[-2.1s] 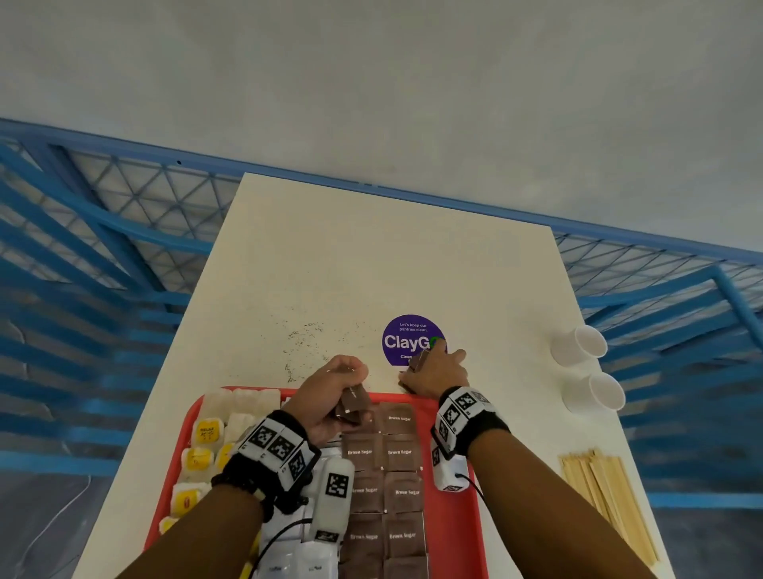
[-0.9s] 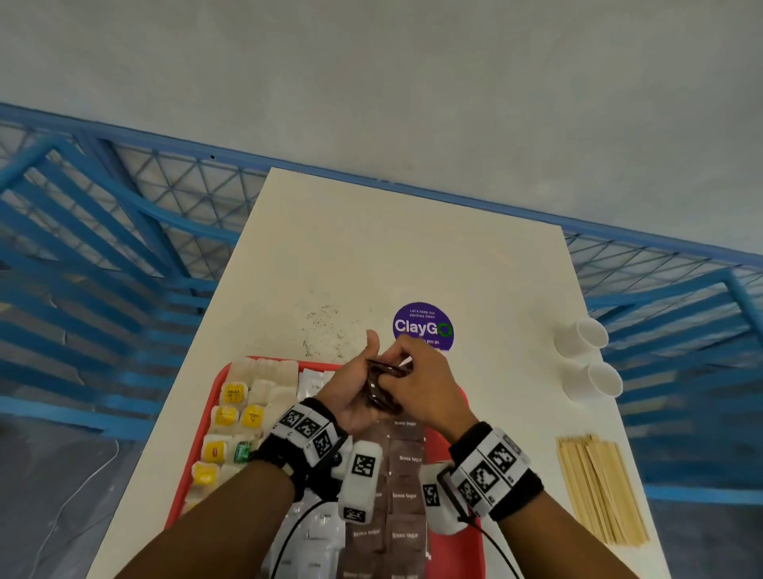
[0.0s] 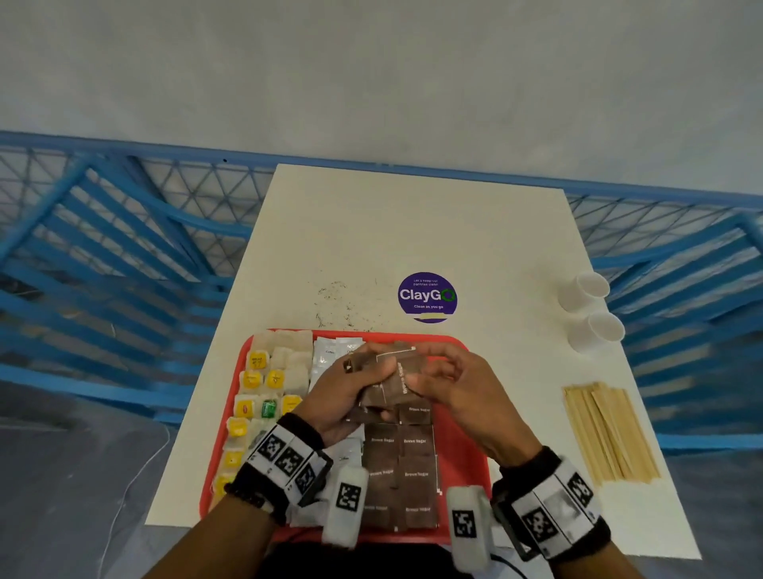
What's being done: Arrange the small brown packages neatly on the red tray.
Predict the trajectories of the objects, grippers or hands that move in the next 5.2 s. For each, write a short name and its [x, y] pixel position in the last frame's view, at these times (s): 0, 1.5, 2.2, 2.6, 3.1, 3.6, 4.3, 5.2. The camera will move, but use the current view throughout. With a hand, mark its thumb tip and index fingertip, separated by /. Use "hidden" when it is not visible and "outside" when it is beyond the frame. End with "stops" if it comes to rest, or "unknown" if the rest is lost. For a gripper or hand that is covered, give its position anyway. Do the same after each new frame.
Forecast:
stack of brown sugar packets: [384, 382] [340, 416] [300, 416] [340, 402] [356, 420] [353, 415] [351, 421] [330, 416]
brown sugar packet: [401, 372] [379, 396] [377, 351] stops
brown sugar packet: hidden hidden hidden hidden [394, 419] [397, 411] [391, 415] [357, 397]
left hand: [397, 363]/[402, 358] [360, 380]/[360, 402] [316, 397]/[326, 388] [359, 387]/[369, 370] [399, 397]/[394, 404] [389, 391]/[374, 409] [383, 398]/[367, 417] [350, 403]/[362, 383]
right hand: [404, 379]/[413, 350] [389, 392]/[389, 399] [389, 341]/[402, 351] [367, 392]/[367, 378] [401, 401]/[403, 402] [417, 382]/[418, 403] [403, 407]/[402, 407] [391, 362]/[393, 368]

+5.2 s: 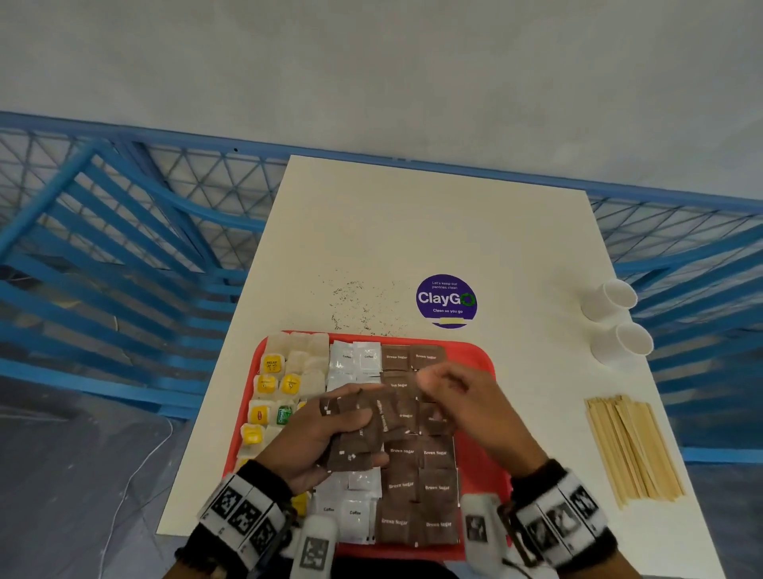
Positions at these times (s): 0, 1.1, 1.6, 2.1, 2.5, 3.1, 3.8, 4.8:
stack of brown sugar packets: [355, 432] [387, 437] [376, 441] [356, 434] [314, 425] [369, 434] [396, 447] [352, 464]
brown sugar packet: [384, 412] [440, 415] [420, 439] [397, 421] [400, 384] stops
brown sugar packet: hidden hidden hidden hidden hidden hidden [440, 419] [431, 387]
left hand: [378, 419]/[388, 396] [421, 411]/[416, 429] [411, 415]/[398, 437] [383, 404]/[377, 428] [343, 396]/[342, 420] [390, 396]/[406, 397] [422, 417]/[412, 433] [373, 432]/[364, 457]
right hand: [420, 376]/[420, 381] [438, 426]/[435, 419] [439, 432]/[439, 422] [411, 409]/[411, 411] [410, 375]/[418, 380] [380, 427]/[391, 395] [460, 408]/[448, 433] [438, 375]/[450, 383]

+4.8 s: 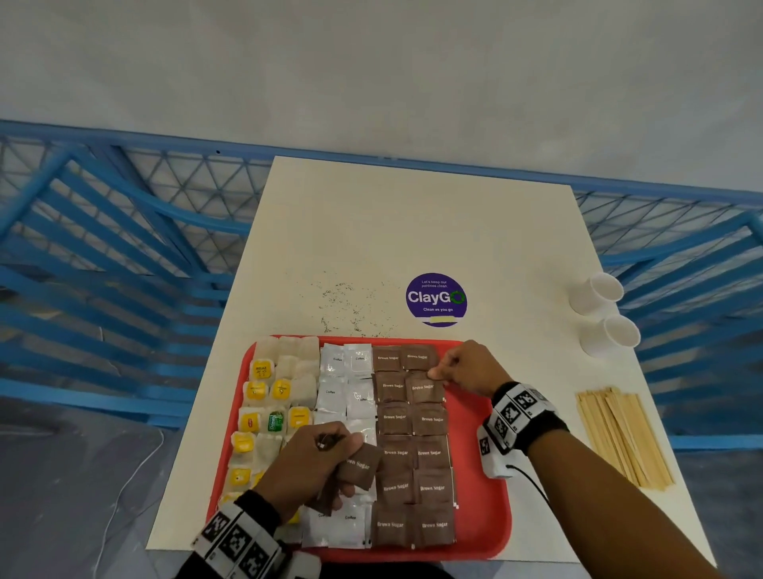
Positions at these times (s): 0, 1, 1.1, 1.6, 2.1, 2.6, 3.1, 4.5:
stack of brown sugar packets: [346, 469] [364, 451] [359, 464] [317, 471] [368, 443] [366, 468] [374, 476] [388, 447]
brown sugar packet: hidden [407, 447] [404, 458] [397, 418] hidden hidden hidden hidden
brown sugar packet: hidden hidden hidden hidden [391, 449] [412, 445] [405, 438] [408, 425]
left hand: [365, 436]/[357, 462] [402, 415]/[386, 439] [396, 427]/[382, 453] [340, 424]/[346, 443] [386, 428]/[390, 408] [407, 447]/[397, 465] [408, 454]/[404, 467] [398, 384]/[421, 410]
right hand: [430, 375]/[443, 382] [416, 442]/[419, 447] [415, 451]/[418, 455] [409, 412]/[413, 423] [395, 415]/[396, 420] [420, 405]/[416, 430] [419, 446]/[422, 454] [396, 432]/[397, 427]

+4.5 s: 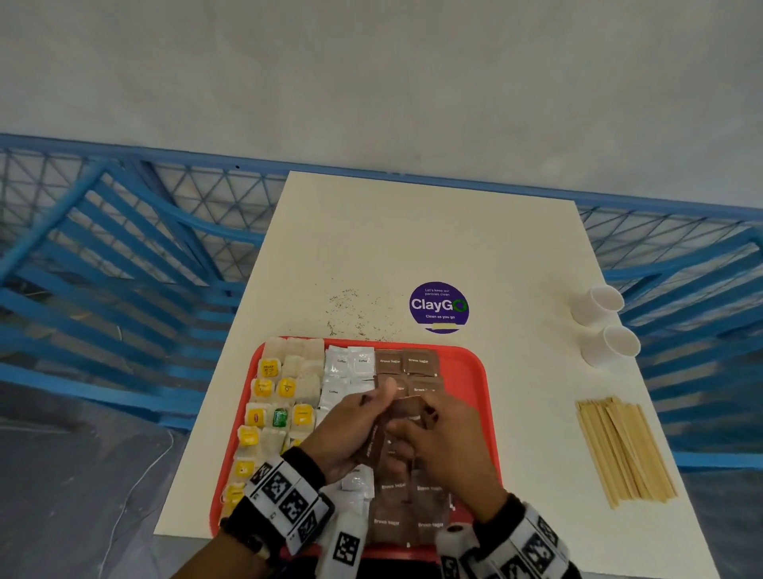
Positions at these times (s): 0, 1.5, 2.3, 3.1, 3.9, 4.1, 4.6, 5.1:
stack of brown sugar packets: [384, 439] [321, 455] [367, 437] [371, 430] [375, 443] [383, 442] [366, 409] [363, 417]
brown sugar packet: [403, 418] [396, 450] hidden [395, 452] stops
brown sugar packet: hidden hidden [408, 445] [440, 423] [428, 421] hidden hidden hidden
brown sugar packet: hidden hidden hidden hidden hidden [388, 438] [404, 409] [405, 429]
left hand: [394, 380]/[417, 407] [337, 434]/[352, 420] [402, 423]/[400, 438] [398, 428]/[395, 441] [376, 385]/[411, 420] [374, 367]/[435, 424] [400, 390]/[398, 412] [397, 397]/[394, 421]
right hand: [392, 426]/[392, 419] [411, 453]/[415, 463] [414, 403]/[415, 439] [453, 420]/[452, 432] [438, 425]/[448, 438] [394, 424]/[399, 428] [421, 409]/[421, 407] [421, 419]/[421, 423]

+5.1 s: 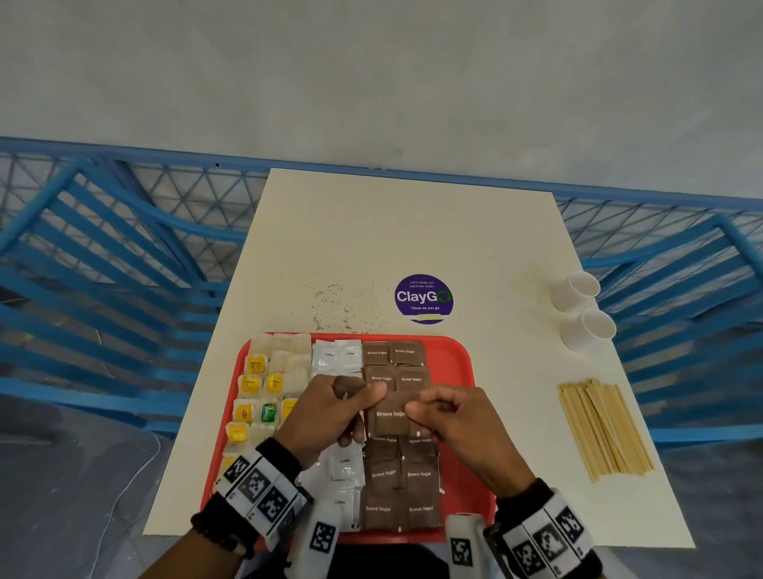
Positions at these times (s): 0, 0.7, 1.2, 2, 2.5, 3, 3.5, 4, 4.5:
brown sugar packet: [392, 414] [383, 471] stops
brown sugar packet: hidden [329, 438] [392, 411] [426, 475] stops
left hand: [384, 385]/[381, 408] [325, 385]/[358, 426] [387, 395]/[389, 420] [397, 478]/[388, 470] [388, 481]/[398, 456] [387, 483]/[396, 461] [399, 457]/[391, 440] [385, 416]/[388, 394] [396, 418]/[392, 413]
right hand: [408, 404]/[408, 408] [395, 460]/[414, 476] [411, 402]/[408, 425] [440, 475]/[445, 476] [440, 481]/[447, 481] [434, 471]/[447, 476] [437, 434]/[449, 442] [429, 414]/[438, 419] [430, 413]/[439, 418]

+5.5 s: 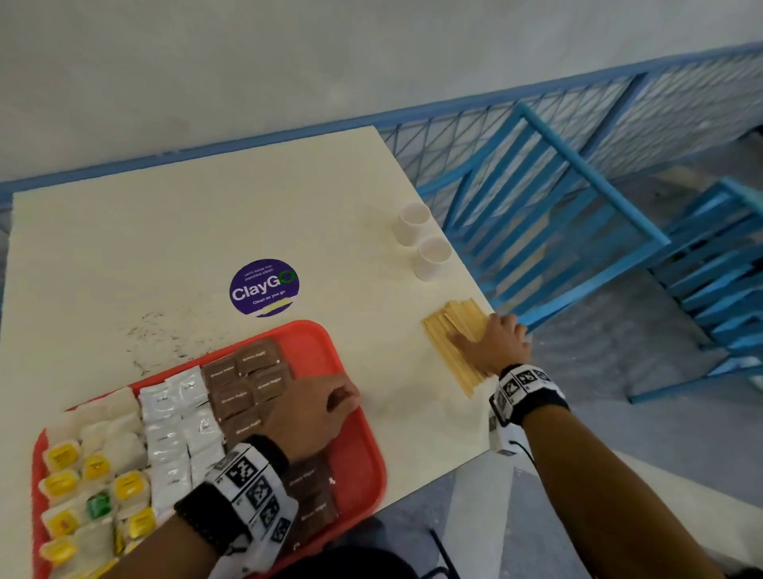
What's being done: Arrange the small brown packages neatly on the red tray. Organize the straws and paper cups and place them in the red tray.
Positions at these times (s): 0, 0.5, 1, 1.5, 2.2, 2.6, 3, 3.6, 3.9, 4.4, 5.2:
bundle of wooden stirrer sticks: [463, 344] [446, 350] [418, 363] [417, 352] [221, 379] [159, 351] [168, 405] [270, 486] [313, 520] [320, 401] [323, 423]
left hand: [358, 394]/[358, 400] [364, 390]/[365, 395] [361, 395]/[362, 399] [320, 385]/[320, 393] [188, 302]/[240, 328] [116, 348]/[218, 356] [121, 357]/[224, 368] [304, 436]/[275, 472] [314, 422]/[281, 467] [314, 397]/[318, 403] [315, 409]/[318, 406]
right hand: [450, 331]/[495, 318] [431, 362]/[456, 341] [419, 370]/[422, 360] [412, 358]/[424, 353] [240, 383]/[235, 341] [136, 367]/[189, 370] [149, 445]/[166, 419] [266, 466]/[269, 440] [287, 518]/[270, 492] [320, 413]/[338, 398] [338, 403]/[333, 390]

